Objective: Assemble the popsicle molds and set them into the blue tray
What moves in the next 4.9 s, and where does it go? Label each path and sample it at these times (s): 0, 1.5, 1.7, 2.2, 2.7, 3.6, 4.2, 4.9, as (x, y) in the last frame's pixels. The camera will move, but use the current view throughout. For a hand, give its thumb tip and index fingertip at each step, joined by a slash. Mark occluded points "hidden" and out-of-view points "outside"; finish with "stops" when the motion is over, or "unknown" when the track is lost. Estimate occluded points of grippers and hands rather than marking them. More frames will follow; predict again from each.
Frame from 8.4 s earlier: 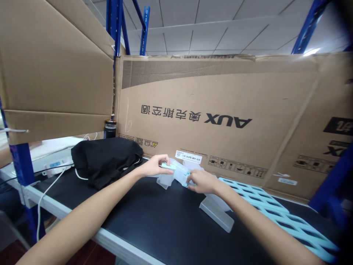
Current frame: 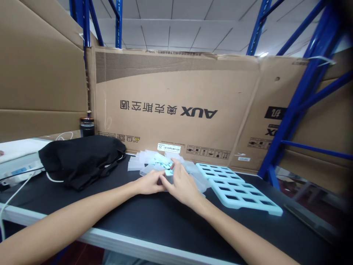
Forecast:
translucent popsicle mold cup: (168, 180) (205, 162) stops
light blue mold lid: (169, 172) (206, 155) stops
translucent popsicle mold cup: hidden hidden hidden hidden (174, 164) (166, 177) (164, 177) (153, 170)
light blue mold lid: hidden hidden hidden hidden (170, 185) (166, 186) (165, 187) (156, 159)
left hand: (169, 188)/(167, 184) (165, 186)/(166, 187) (165, 184)/(166, 182) (171, 186)/(173, 180) (167, 188)/(163, 184) (163, 190)/(162, 175) (162, 189)/(162, 174) (160, 165)/(157, 159)
right hand: (164, 176)/(169, 160) (200, 160)/(203, 156) (200, 158)/(204, 150) (186, 174)/(174, 169) (180, 171)/(171, 161) (168, 183)/(160, 175) (165, 184)/(161, 175) (178, 174)/(174, 170)

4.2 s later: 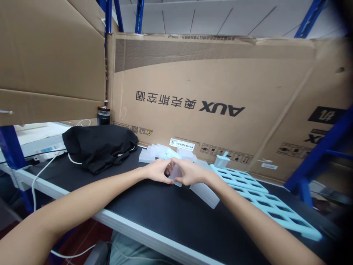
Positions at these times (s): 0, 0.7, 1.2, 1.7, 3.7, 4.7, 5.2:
translucent popsicle mold cup: (176, 173) (166, 165) (176, 175) hidden (176, 174) (231, 149) (235, 163)
light blue mold lid: (176, 183) (170, 154) (180, 166) hidden (178, 166) (238, 138) (238, 156)
light blue popsicle stick: hidden hidden hidden hidden (191, 152) (243, 132) (241, 151)
left hand: (173, 185)/(174, 170) (174, 161)/(170, 154) (177, 178)/(177, 165) unknown
right hand: (176, 181)/(173, 171) (190, 172)/(186, 168) (189, 170)/(185, 168) (183, 164)/(176, 160) (185, 153)/(186, 154) (224, 144)/(232, 141) (232, 161)/(240, 156)

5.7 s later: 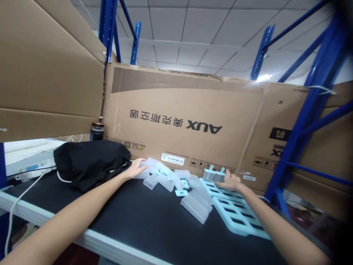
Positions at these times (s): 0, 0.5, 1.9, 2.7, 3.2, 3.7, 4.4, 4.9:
left hand: (148, 165)/(147, 160) (157, 175)/(159, 168) (139, 164)/(135, 162) (139, 162)/(136, 159) (141, 161)/(141, 163) (167, 203)/(159, 194) (157, 199)/(158, 194) (160, 203)/(163, 199)
right hand: (219, 176)/(231, 168) (174, 164)/(174, 163) (169, 176)/(173, 174) (167, 171)/(161, 164) (169, 173)/(163, 170) unknown

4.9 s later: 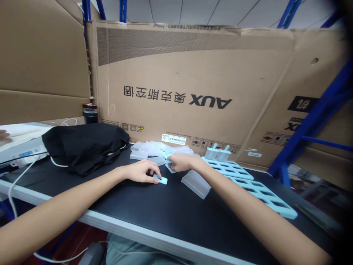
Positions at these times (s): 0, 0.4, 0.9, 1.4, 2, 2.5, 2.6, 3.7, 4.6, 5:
translucent popsicle mold cup: (149, 162) (149, 162) (149, 162) (149, 162) (149, 162) (149, 162) (149, 162) (149, 162) (157, 164) (162, 158)
left hand: (159, 183)/(162, 180) (163, 176)/(166, 176) (160, 168)/(163, 167) (142, 150)/(139, 147) (146, 149)/(144, 145) (160, 187)/(162, 179) (160, 188)/(162, 179) (160, 180)/(159, 177) (156, 169)/(156, 162) (161, 165)/(163, 150)
right hand: (175, 169)/(172, 168) (174, 163)/(173, 160) (176, 160)/(172, 157) (173, 161)/(173, 158) (180, 159)/(175, 156) (173, 165)/(171, 165) (172, 169)/(171, 168) (177, 158)/(175, 155) (181, 169)/(182, 167) (172, 160)/(176, 160)

